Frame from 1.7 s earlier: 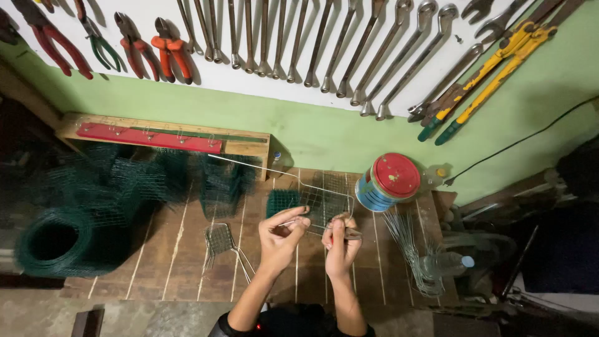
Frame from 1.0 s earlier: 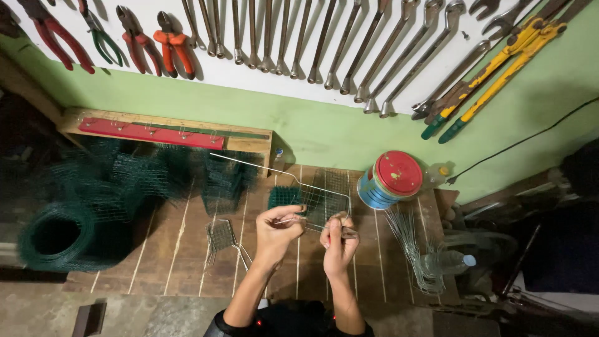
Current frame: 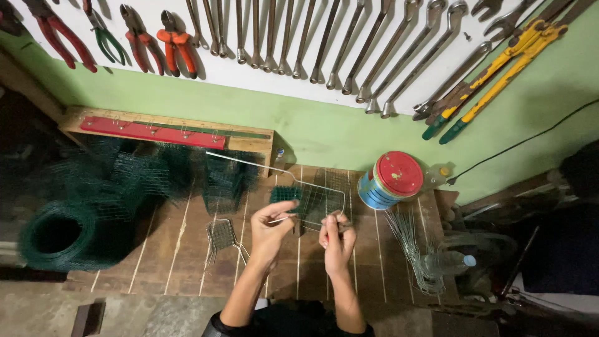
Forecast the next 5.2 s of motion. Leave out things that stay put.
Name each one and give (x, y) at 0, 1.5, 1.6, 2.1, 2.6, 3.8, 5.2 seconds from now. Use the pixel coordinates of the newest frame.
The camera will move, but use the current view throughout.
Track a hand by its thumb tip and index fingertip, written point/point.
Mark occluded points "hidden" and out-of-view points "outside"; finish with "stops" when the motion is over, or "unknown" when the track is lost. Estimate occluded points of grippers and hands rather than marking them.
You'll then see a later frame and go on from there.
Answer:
bent wire frame with mesh: (319, 204) (313, 197) (314, 197) (316, 196) (315, 192) (310, 211) (335, 192)
red-handled long-nose pliers: (340, 227) (332, 225) (332, 225) (332, 223) (333, 220) (340, 222) (365, 228)
left hand: (293, 219)/(292, 204) (299, 225)/(296, 205) (299, 223)/(296, 205) (300, 217)/(297, 204) (304, 220)/(299, 197) (285, 210)/(296, 198) (327, 218)/(329, 198)
right hand: (331, 216)/(326, 225) (320, 216)/(316, 222) (321, 217)/(316, 224) (320, 215)/(318, 225) (322, 211)/(316, 216) (348, 209)/(330, 207) (365, 211)/(355, 210)

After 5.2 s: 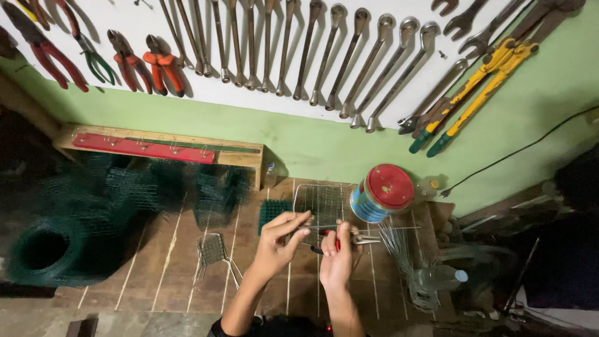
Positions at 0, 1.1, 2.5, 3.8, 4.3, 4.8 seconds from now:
bent wire frame with mesh: (316, 206) (332, 205) (331, 210) (320, 210) (317, 208) (315, 208)
red-handled long-nose pliers: (348, 242) (363, 241) (362, 246) (356, 245) (352, 246) (352, 247)
left hand: (307, 232)/(309, 212) (328, 232)/(325, 211) (320, 229)/(320, 217) (330, 238)/(326, 217) (324, 230)/(323, 215) (321, 234)/(319, 216)
right hand: (347, 225)/(338, 223) (358, 226)/(350, 226) (356, 233)/(348, 233) (346, 232)/(337, 234) (340, 234)/(335, 235) (334, 237)/(332, 229)

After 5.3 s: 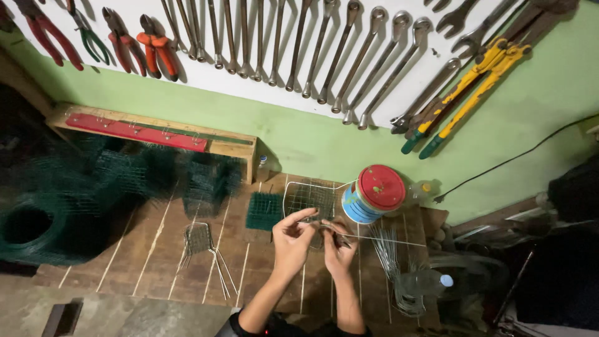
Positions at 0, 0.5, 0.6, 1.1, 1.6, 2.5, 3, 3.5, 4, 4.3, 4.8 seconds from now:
bent wire frame with mesh: (309, 202) (310, 203) (307, 202) (301, 200) (275, 190) (248, 228) (204, 236) (204, 247) (205, 242) (208, 241) (216, 247)
red-handled long-nose pliers: (340, 240) (339, 236) (335, 232) (326, 230) (322, 233) (254, 235) (215, 247) (210, 253) (220, 258) (222, 256) (227, 258)
left hand: (316, 225)/(315, 210) (314, 226)/(315, 211) (312, 224)/(314, 210) (301, 218)/(298, 202) (264, 203)/(256, 180) (236, 221)/(215, 196) (186, 256)/(170, 231) (187, 261)/(173, 247) (179, 265)/(182, 255) (187, 265)/(186, 264) (188, 264)/(184, 252)
right hand: (325, 229)/(324, 221) (326, 225)/(326, 220) (323, 223)/(325, 220) (314, 218)/(314, 216) (310, 220)/(313, 211) (253, 236)/(251, 228) (204, 249)/(216, 252) (202, 255)/(211, 252) (209, 265)/(219, 254) (216, 259)/(219, 254) (215, 262)/(227, 252)

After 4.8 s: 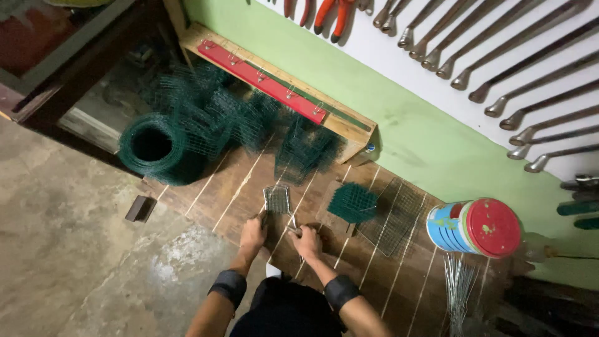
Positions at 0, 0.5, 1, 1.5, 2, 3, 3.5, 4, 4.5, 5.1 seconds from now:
red-handled long-nose pliers: (299, 232) (335, 270) (392, 296) (421, 314) (410, 297) (424, 308) (447, 311) (437, 319) (451, 328) (427, 280)
bent wire frame: hidden hidden hidden hidden hidden hidden hidden (413, 300) (442, 302) (406, 247)
left hand: (266, 225)/(265, 211) (283, 246)/(282, 226) (330, 274)/(333, 264) (369, 272)/(367, 267) (378, 273)/(375, 266) (397, 280)/(400, 272) (410, 280)/(410, 276) (413, 289)/(411, 277) (429, 293)/(434, 286) (388, 249)/(393, 232)
right hand: (289, 232)/(300, 225) (332, 275)/(334, 262) (391, 298)/(395, 292) (420, 307)/(416, 314) (405, 292)/(407, 294) (420, 303)/(418, 307) (441, 303)/(438, 303) (438, 306)/(435, 306) (453, 319)/(450, 314) (415, 268)/(412, 264)

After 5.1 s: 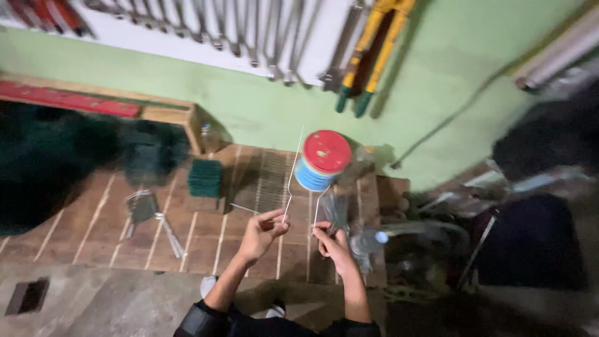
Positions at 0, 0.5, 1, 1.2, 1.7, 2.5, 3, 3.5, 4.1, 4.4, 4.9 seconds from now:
red-handled long-nose pliers: (330, 235) (236, 198) (212, 182) (207, 175) (204, 151) (174, 151) (178, 155) (190, 159) (178, 161) (171, 160) (184, 160)
bent wire frame: (300, 217) (169, 184) (125, 177) (125, 170) (121, 155) (137, 143) (141, 143) (148, 148) (143, 155) (134, 150) (144, 153)
small green mesh square: hidden hidden (182, 179) (182, 179) (177, 158) (136, 148) (136, 148) (142, 151) (138, 155) (129, 146) (138, 150)
left hand: (284, 227)/(285, 210) (152, 201)/(152, 186) (104, 195)/(106, 179) (108, 189)/(108, 174) (100, 168)/(104, 155) (113, 146)/(121, 134) (114, 147)/(120, 134) (115, 149)/(123, 138) (112, 145)/(125, 136) (116, 147)/(102, 123) (137, 161)/(131, 133)
right hand: (316, 230)/(314, 229) (217, 203)/(225, 187) (193, 198)/(207, 169) (187, 190)/(203, 158) (189, 154)/(193, 143) (164, 148)/(161, 141) (162, 144)/(177, 122) (173, 154)/(178, 151) (157, 158)/(167, 154) (150, 153)/(160, 150) (177, 143)/(172, 140)

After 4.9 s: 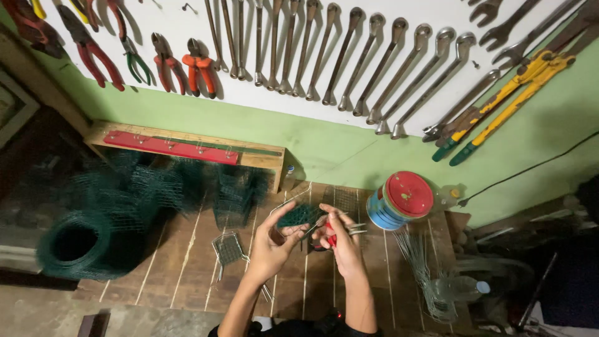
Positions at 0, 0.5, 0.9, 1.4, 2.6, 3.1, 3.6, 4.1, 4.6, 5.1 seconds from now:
red-handled long-nose pliers: (339, 231) (358, 232) (373, 233) (388, 234) (408, 233) (404, 234) (399, 239) (399, 243) (394, 240) (383, 233)
bent wire frame: (301, 222) (318, 220) (332, 219) (340, 219) (353, 222) (353, 224) (352, 226) (358, 229) (352, 229) (337, 218)
small green mesh square: (299, 221) (316, 221) (331, 221) (340, 222) (353, 227) (354, 228) (353, 230) (363, 234) (355, 233) (338, 220)
left hand: (301, 234)/(294, 203) (321, 241)/(315, 207) (339, 234)/(333, 207) (351, 235)/(339, 204) (357, 249)/(349, 209) (357, 252)/(350, 212) (359, 252)/(349, 214) (365, 251)/(362, 221) (360, 246)/(355, 217) (345, 243)/(332, 206)
right hand: (334, 214)/(322, 207) (346, 217)/(339, 207) (358, 217)/(353, 210) (371, 220)/(365, 216) (377, 238)/(378, 229) (375, 235)/(378, 232) (377, 233)/(376, 231) (382, 232)/(378, 232) (373, 226)/(373, 229) (363, 224)/(360, 223)

